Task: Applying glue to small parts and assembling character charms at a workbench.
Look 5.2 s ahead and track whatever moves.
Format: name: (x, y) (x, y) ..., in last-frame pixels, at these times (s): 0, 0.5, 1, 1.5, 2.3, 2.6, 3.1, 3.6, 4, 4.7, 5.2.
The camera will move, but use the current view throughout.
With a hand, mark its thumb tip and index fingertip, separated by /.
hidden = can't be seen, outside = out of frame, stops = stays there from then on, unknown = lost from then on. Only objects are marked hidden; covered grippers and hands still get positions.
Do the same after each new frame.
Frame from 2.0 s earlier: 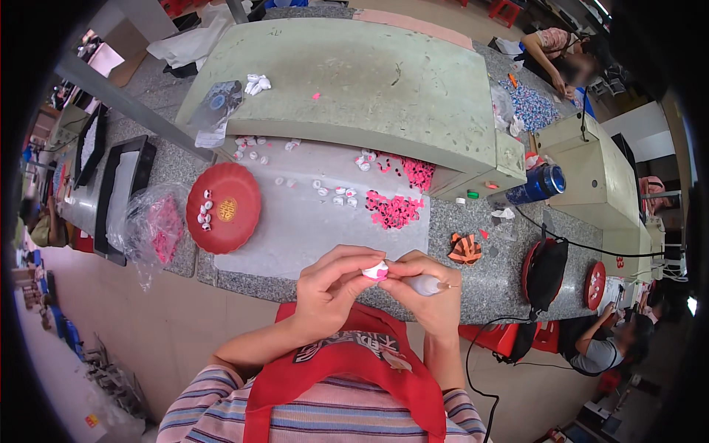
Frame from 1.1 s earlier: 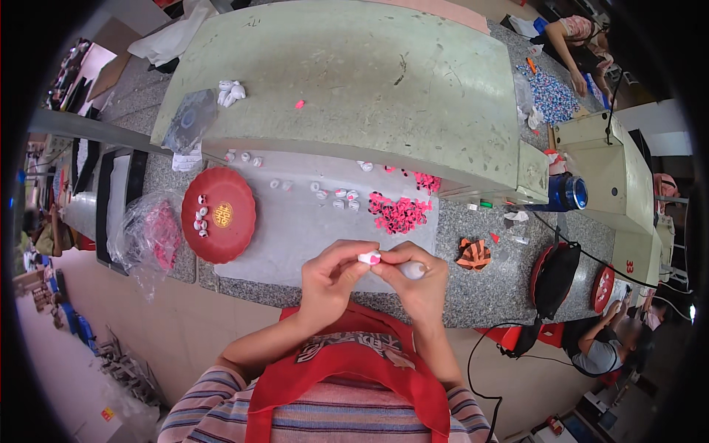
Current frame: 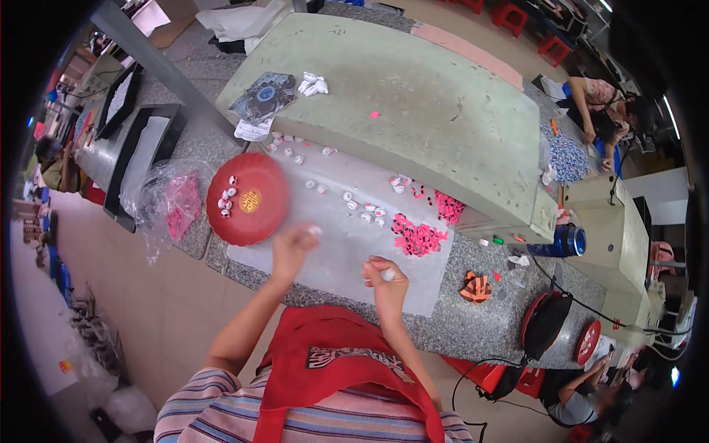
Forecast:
translucent glue bottle: (387, 275) (425, 268) (448, 368) (465, 365) (440, 399) (437, 395) (435, 394) (435, 400) (436, 399) (437, 398) (451, 291)
white cat-head charm: (315, 230) (236, 202) stops
white cat-head charm: hidden (352, 192) (387, 306) (389, 300) (393, 322) (391, 320) (392, 322) (390, 321) (392, 321) (392, 317) (389, 283)
left hand: (317, 236)/(316, 225) (349, 192)/(342, 187) (378, 318)/(382, 281) (379, 300)/(402, 274) (386, 336)/(394, 301) (383, 335)/(391, 305) (383, 335)/(394, 305) (380, 333)/(394, 305) (381, 333)/(398, 298) (382, 329)/(398, 294) (380, 297)/(390, 266)
right hand: (366, 264)/(369, 263) (404, 260)/(412, 254) (435, 375)/(462, 347) (473, 375)/(479, 344) (426, 400)/(450, 376) (417, 386)/(445, 377) (423, 387)/(442, 372) (420, 388)/(444, 383) (422, 388)/(446, 381) (424, 387)/(448, 378) (449, 291)/(455, 279)

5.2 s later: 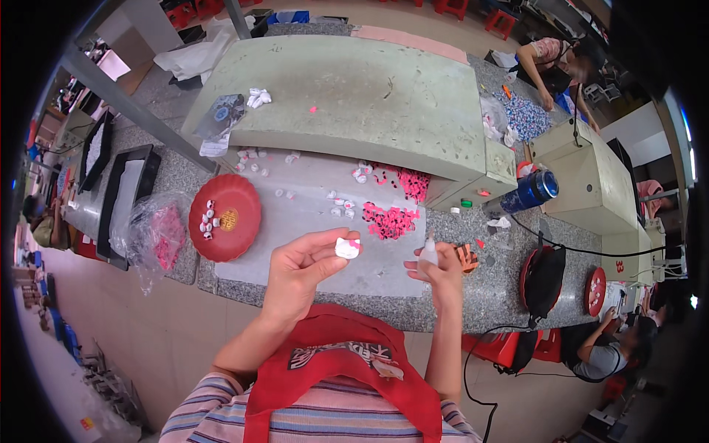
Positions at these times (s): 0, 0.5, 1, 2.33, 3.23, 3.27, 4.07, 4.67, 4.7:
translucent glue bottle: (428, 258) (395, 239) (441, 294) (403, 295) (393, 270) (393, 276) (371, 254) (412, 245) (414, 253)
white cat-head charm: (348, 248) (343, 240) (358, 270) (355, 286) (363, 255) (365, 259) hidden hidden hidden
small pink and black part: hidden hidden (405, 287) (365, 288) (361, 256) (365, 261) hidden hidden hidden
left hand: (342, 263)/(345, 232) (337, 253)/(339, 227) (354, 286)/(357, 256) (348, 300)/(357, 275) (352, 255)/(359, 242) (352, 258)/(359, 246) (260, 221)/(254, 212) (331, 221)/(333, 189) (336, 233)/(337, 193)
right hand: (424, 258)/(428, 247) (385, 241)/(393, 239) (406, 299)/(403, 275) (360, 300)/(376, 286) (361, 260)/(370, 250) (362, 268)/(371, 255) (348, 252)/(353, 248) (397, 255)/(410, 235) (403, 264)/(417, 242)

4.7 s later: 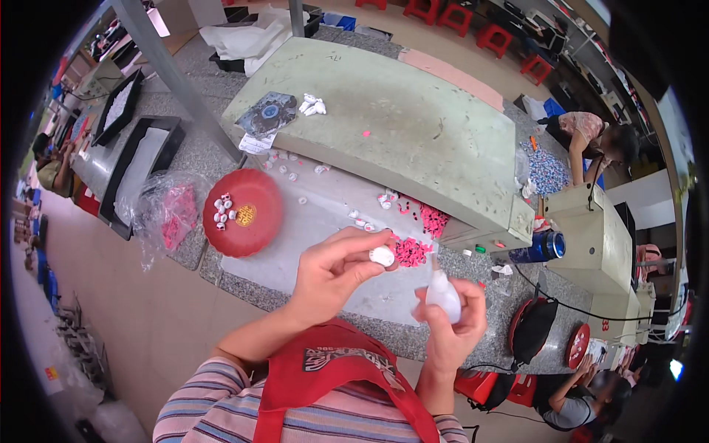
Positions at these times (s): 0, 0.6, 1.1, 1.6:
translucent glue bottle: (442, 297) (433, 370) (427, 374) (435, 370)
white cat-head charm: (382, 256) (388, 299) stops
left hand: (377, 266)/(383, 228) (381, 313)/(386, 282) stops
right hand: (431, 304)/(446, 287) (416, 358)/(441, 349) (413, 362)/(433, 354) (419, 360)/(442, 349)

